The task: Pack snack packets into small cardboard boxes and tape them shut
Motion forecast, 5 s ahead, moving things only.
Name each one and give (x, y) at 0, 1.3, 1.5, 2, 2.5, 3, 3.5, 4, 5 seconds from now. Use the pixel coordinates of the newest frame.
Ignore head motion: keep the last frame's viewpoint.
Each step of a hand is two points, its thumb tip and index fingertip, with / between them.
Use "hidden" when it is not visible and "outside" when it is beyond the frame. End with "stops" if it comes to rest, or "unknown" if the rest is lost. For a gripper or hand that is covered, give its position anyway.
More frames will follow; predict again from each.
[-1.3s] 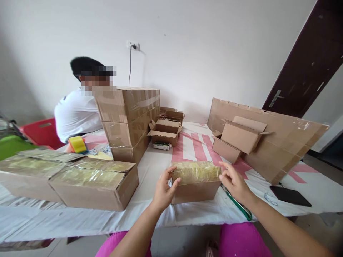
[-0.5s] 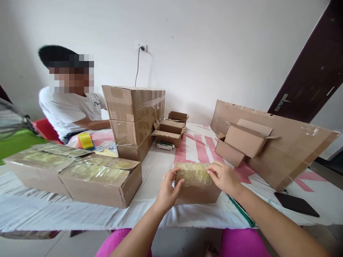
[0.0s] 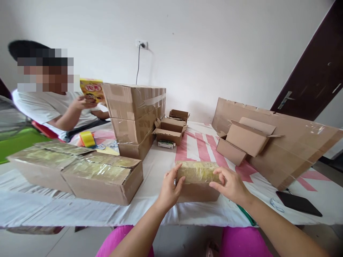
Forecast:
small taped cardboard box: (197, 181) (199, 181) (199, 181) (198, 181) (198, 182) (198, 182) (201, 182) (201, 182) (206, 186)
left hand: (182, 177)/(182, 165) (186, 183)/(184, 168) (186, 183)/(185, 168) (187, 183)/(185, 168) (187, 183)/(185, 167) (186, 183)/(184, 167) (186, 182)/(184, 167) (186, 182)/(184, 168) (193, 201)/(193, 199)
right hand: (213, 180)/(215, 175) (215, 171)/(212, 170) (214, 169)/(210, 168) (213, 168)/(209, 170) (212, 169)/(208, 171) (216, 168)/(210, 164) (230, 170)/(228, 168) (227, 174)/(228, 179) unknown

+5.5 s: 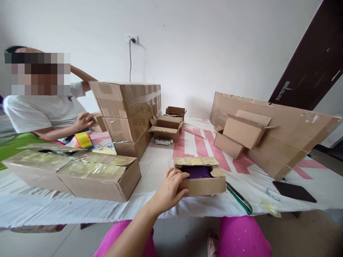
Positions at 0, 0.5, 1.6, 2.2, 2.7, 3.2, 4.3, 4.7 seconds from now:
small taped cardboard box: (200, 178) (199, 178) (197, 178) (203, 180) (204, 179) (202, 179) (210, 179) (211, 179)
left hand: (187, 189)/(190, 179) (186, 191)/(188, 186) (182, 191)/(182, 190) (188, 192)/(187, 191) (187, 193)/(187, 190) (189, 196)/(188, 193) (182, 181)/(184, 175) (186, 183)/(185, 183)

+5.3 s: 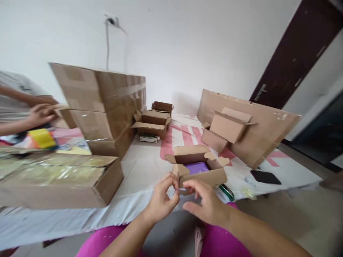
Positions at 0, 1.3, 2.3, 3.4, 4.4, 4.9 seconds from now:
small taped cardboard box: (197, 168) (199, 169) (194, 169) (197, 171) (173, 159) (156, 156)
purple packet: (197, 168) (197, 168) (197, 168) (191, 171) (191, 144) (185, 183)
left hand: (179, 190)/(176, 191) (184, 187)/(191, 177) (185, 189)/(189, 178) (183, 188)/(182, 178) (157, 169)/(160, 166) (182, 184)/(175, 163)
right hand: (189, 197)/(186, 185) (260, 178)/(263, 183) (180, 181)/(169, 173) (204, 170)/(198, 159) (206, 145)/(206, 146) (199, 180)/(199, 172)

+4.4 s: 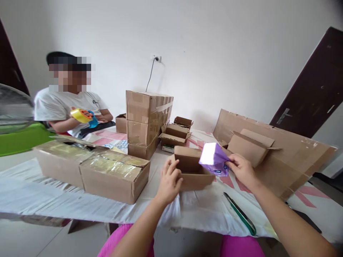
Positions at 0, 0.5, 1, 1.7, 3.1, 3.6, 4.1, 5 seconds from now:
small taped cardboard box: (192, 171) (173, 136) stops
purple packet: (215, 158) (209, 191) (218, 181) (218, 174) (187, 179) (170, 164) (166, 161) (169, 147)
left hand: (179, 177)/(181, 175) (204, 195)/(196, 175) (211, 188)/(201, 168) (205, 203)/(194, 185) (181, 174)/(177, 169) (178, 177)/(174, 169) (177, 177)/(176, 170) (174, 180)/(175, 174)
right hand: (227, 162)/(226, 163) (218, 196)/(220, 188) (222, 190)/(222, 181) (220, 182)/(220, 182) (189, 189)/(193, 178) (171, 169)/(178, 165) (168, 174)/(164, 168) (163, 162)/(167, 156)

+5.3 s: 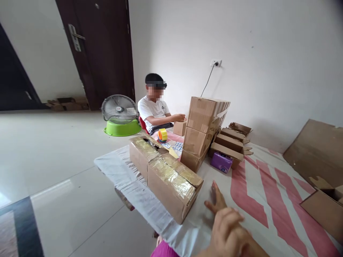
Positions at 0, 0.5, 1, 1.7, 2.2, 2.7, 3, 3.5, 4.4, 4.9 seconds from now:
wider yellow-taped cardboard box: (174, 186) (216, 221) outside outside outside outside outside outside outside outside
green and black utility knife: outside outside outside outside (270, 238) (264, 236) outside outside (277, 250) outside
left hand: (248, 233)/(249, 223) outside (241, 245)/(245, 229) (251, 224)/(244, 230) (246, 226)/(240, 235) (244, 226)/(241, 234) (243, 225)/(241, 233) (242, 230)/(243, 235) (243, 231)/(242, 238) (243, 233)/(244, 241)

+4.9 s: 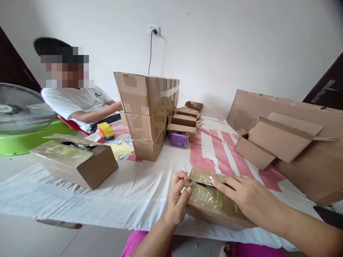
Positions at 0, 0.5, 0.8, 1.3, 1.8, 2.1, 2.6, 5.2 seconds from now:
wider yellow-taped cardboard box: (217, 201) (222, 202) (222, 205) (220, 204) (225, 202) stops
green and black utility knife: (220, 186) (274, 187) (260, 207) hidden hidden hidden hidden hidden
left hand: (189, 188)/(191, 192) (194, 223)/(194, 212) (195, 217)/(193, 210) (205, 217)/(194, 171) (191, 187)/(188, 170) (189, 190)/(191, 179) (191, 195)/(193, 190) (197, 178)/(192, 176)
right hand: (236, 190)/(213, 182) (273, 195)/(268, 176) (257, 205)/(252, 196) (240, 218)/(228, 192) (230, 202)/(229, 183) (242, 195)/(241, 172) (242, 192)/(240, 174) (342, 224)/outside

